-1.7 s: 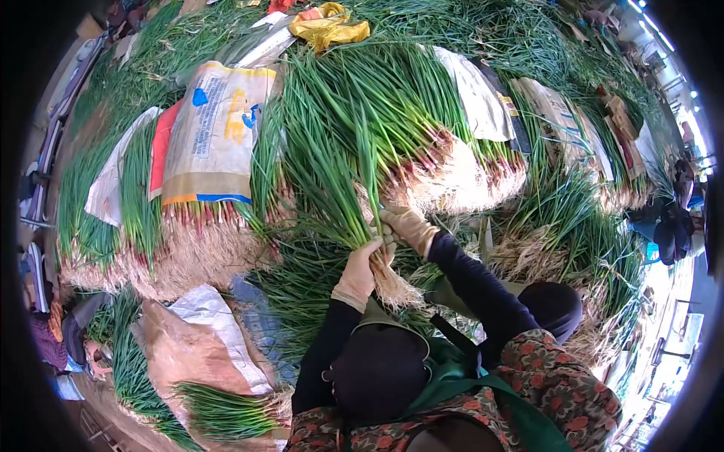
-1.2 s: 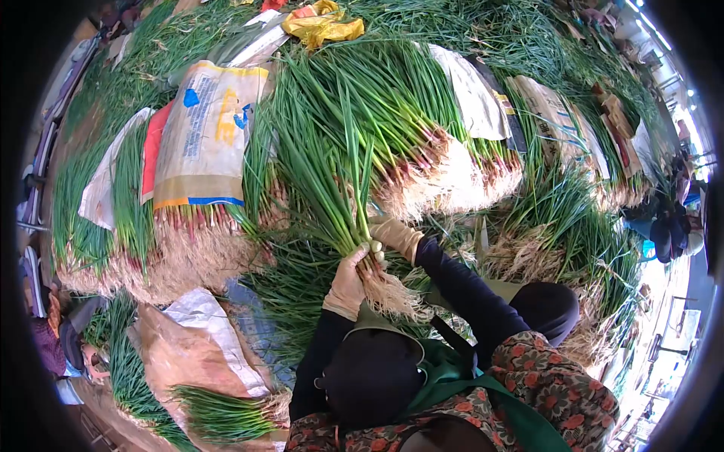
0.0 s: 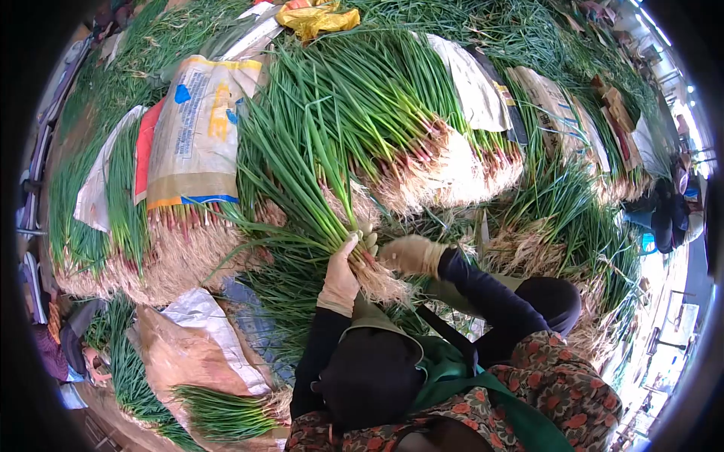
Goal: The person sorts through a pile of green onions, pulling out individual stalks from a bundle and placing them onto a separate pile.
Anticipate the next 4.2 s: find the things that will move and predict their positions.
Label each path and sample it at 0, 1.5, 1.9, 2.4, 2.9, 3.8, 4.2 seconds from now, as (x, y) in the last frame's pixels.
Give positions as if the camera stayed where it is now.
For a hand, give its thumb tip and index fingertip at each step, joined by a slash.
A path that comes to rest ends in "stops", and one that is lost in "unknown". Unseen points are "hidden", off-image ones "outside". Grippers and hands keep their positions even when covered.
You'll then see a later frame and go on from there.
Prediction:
large bunch of green onions: (318, 203) (314, 196) (305, 192) (314, 201) (319, 204) (311, 209) (330, 207)
left hand: (354, 238)/(364, 230) (340, 236)/(353, 236) (343, 235)/(353, 229) (348, 239)/(357, 233) (350, 238)/(362, 238) (351, 244)/(360, 241) (364, 248)/(374, 251)
right hand: (385, 259)/(380, 253) (381, 257)/(383, 255) (376, 194)/(374, 181) (372, 191)/(372, 189) (358, 217)/(359, 219) (373, 223)/(375, 221) (381, 231)/(375, 230)

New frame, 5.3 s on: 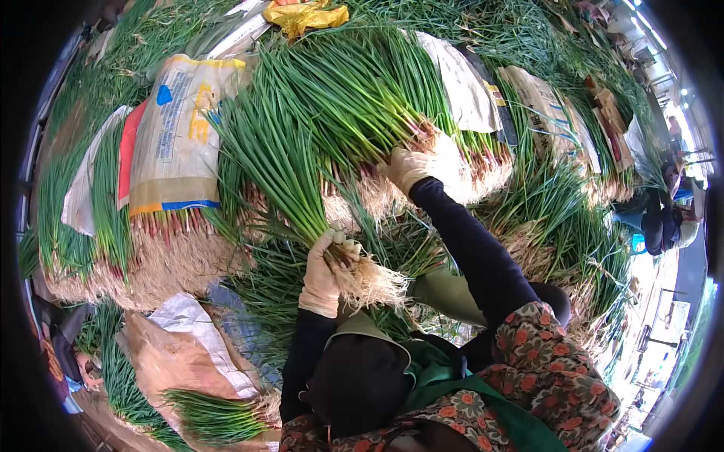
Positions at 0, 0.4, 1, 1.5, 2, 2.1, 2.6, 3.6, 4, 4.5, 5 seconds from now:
large bunch of green onions: (297, 201) (301, 202) (289, 216) (304, 219) (286, 211) (273, 213) (295, 210) (287, 202) (298, 202) (291, 202) (306, 202)
left hand: (327, 232)/(338, 224) (335, 236)/(346, 227) (313, 254)/(325, 252) (334, 263)/(348, 257) (319, 256)/(329, 242) (315, 247)/(324, 234) (321, 246)/(331, 236) (312, 239)/(328, 227) (329, 239)/(340, 239) (318, 239)/(334, 231) (336, 242)/(348, 235)
right hand: (386, 161)/(398, 157) (363, 238)/(365, 228) (493, 193)/(490, 189) (367, 227)/(358, 228) (349, 234)/(352, 226) (346, 201)/(358, 193) (365, 262)/(352, 254) (341, 186)/(346, 181) (331, 221)/(333, 223) (363, 205)/(369, 200) (366, 243)/(363, 235)

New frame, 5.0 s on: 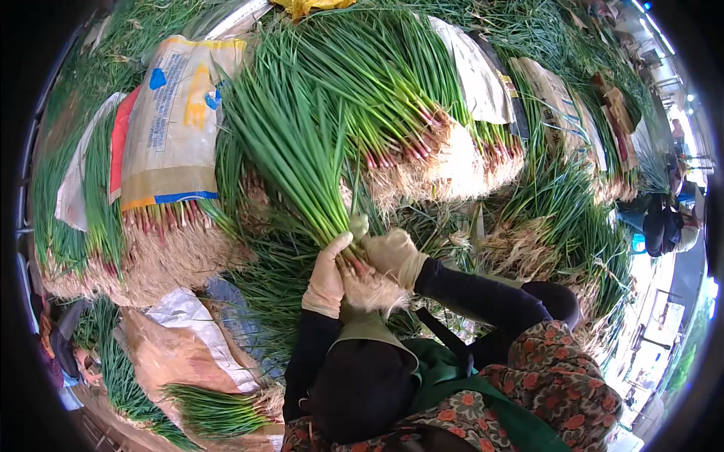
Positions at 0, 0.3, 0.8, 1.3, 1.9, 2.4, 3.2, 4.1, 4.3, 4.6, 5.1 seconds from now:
large bunch of green onions: (313, 194) (313, 196) (312, 203) (297, 200) (310, 202) (315, 204) (296, 199) (313, 205) (312, 206) (309, 204) (317, 202)
left hand: (346, 239)/(358, 231) (341, 238)/(356, 236) (331, 248)/(347, 240) (326, 241)/(341, 224) (350, 241)/(360, 232) (346, 248)/(361, 244) (326, 244)/(344, 229) (349, 251)/(363, 242) (349, 252)/(361, 245) (346, 251)/(360, 245) (353, 252)/(369, 249)
right hand: (376, 238)/(373, 229) (373, 210)/(356, 209) (350, 210)/(347, 215) (365, 162)/(376, 158) (356, 214)/(359, 210) (355, 210)/(352, 216) (356, 165)/(362, 162) (366, 201)/(364, 208) (357, 229)/(362, 222) (367, 206)/(363, 212) (366, 220)/(366, 213)

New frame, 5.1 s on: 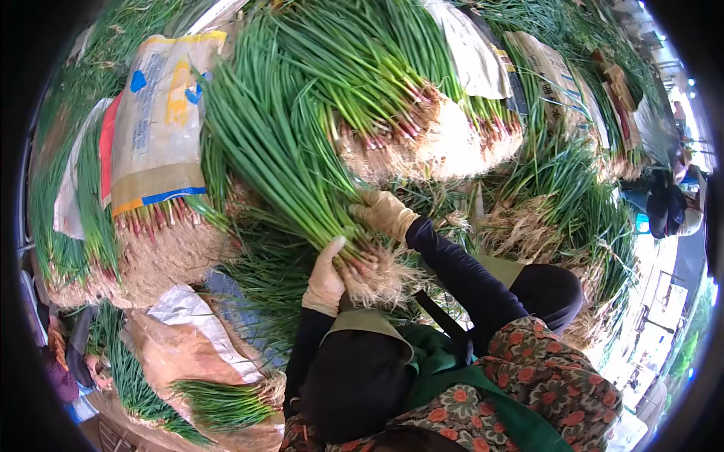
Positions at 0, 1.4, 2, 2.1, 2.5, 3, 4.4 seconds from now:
large bunch of green onions: (301, 190) (294, 194) (284, 186) (282, 187) (299, 186) (294, 191) (312, 199)
left hand: (341, 240)/(358, 236) (336, 243)/(352, 240) (318, 237)/(342, 220) (316, 235)/(337, 218) (327, 231)/(345, 216) (330, 239)/(347, 231) (337, 243)/(356, 231)
right hand: (356, 204)/(356, 197) (376, 224)/(383, 222) (375, 145)/(387, 137) (373, 158)/(383, 153) (383, 217)/(381, 201) (360, 188)/(361, 187) (344, 211)/(343, 210)

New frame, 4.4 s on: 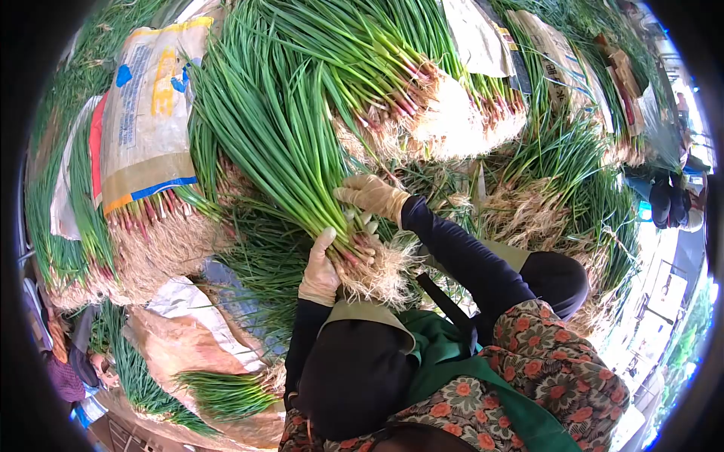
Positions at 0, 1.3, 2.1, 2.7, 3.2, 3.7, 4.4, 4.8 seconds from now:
large bunch of green onions: (304, 183) (289, 187) (439, 285) outside outside outside outside outside
small handful of thin green onions: hidden (661, 224) (640, 331) hidden hidden hidden hidden hidden
left hand: (331, 229)/(352, 215) (308, 232)/(332, 208) (354, 178)/(415, 125) outside outside outside outside outside
right hand: (339, 194)/(339, 194) (634, 227)/(638, 224) (471, 384)/(507, 331) (531, 324)/(532, 291) outside (467, 296)/(469, 254) (269, 447)/(239, 387) (358, 377)/(323, 363)

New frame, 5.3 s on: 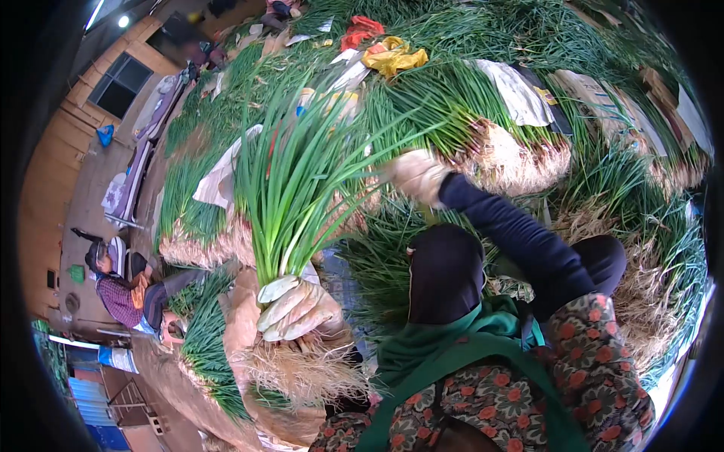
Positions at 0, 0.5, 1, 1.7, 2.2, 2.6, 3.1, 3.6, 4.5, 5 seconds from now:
large bunch of green onions: (283, 246) (292, 251) (299, 260) (291, 259) (290, 268) (263, 298) (248, 334) (260, 348) (296, 356) (287, 246)
left hand: (303, 292)/(317, 267) (311, 291)/(323, 265) (314, 288)/(325, 264) (285, 294)/(299, 265) (282, 310)/(296, 278) (263, 335)/(276, 301) (263, 351)/(282, 323) (283, 342)/(292, 324) (319, 359)/(326, 358) (313, 194)/(315, 181)
right hand: (400, 177)/(395, 174) (307, 238)/(316, 247) (381, 150)/(372, 154) (344, 219)/(340, 207) (303, 258)/(288, 245) (377, 230)/(377, 225) (267, 314)/(270, 316) (283, 310)/(284, 313) (505, 231)/(509, 229) (457, 168)/(459, 161)

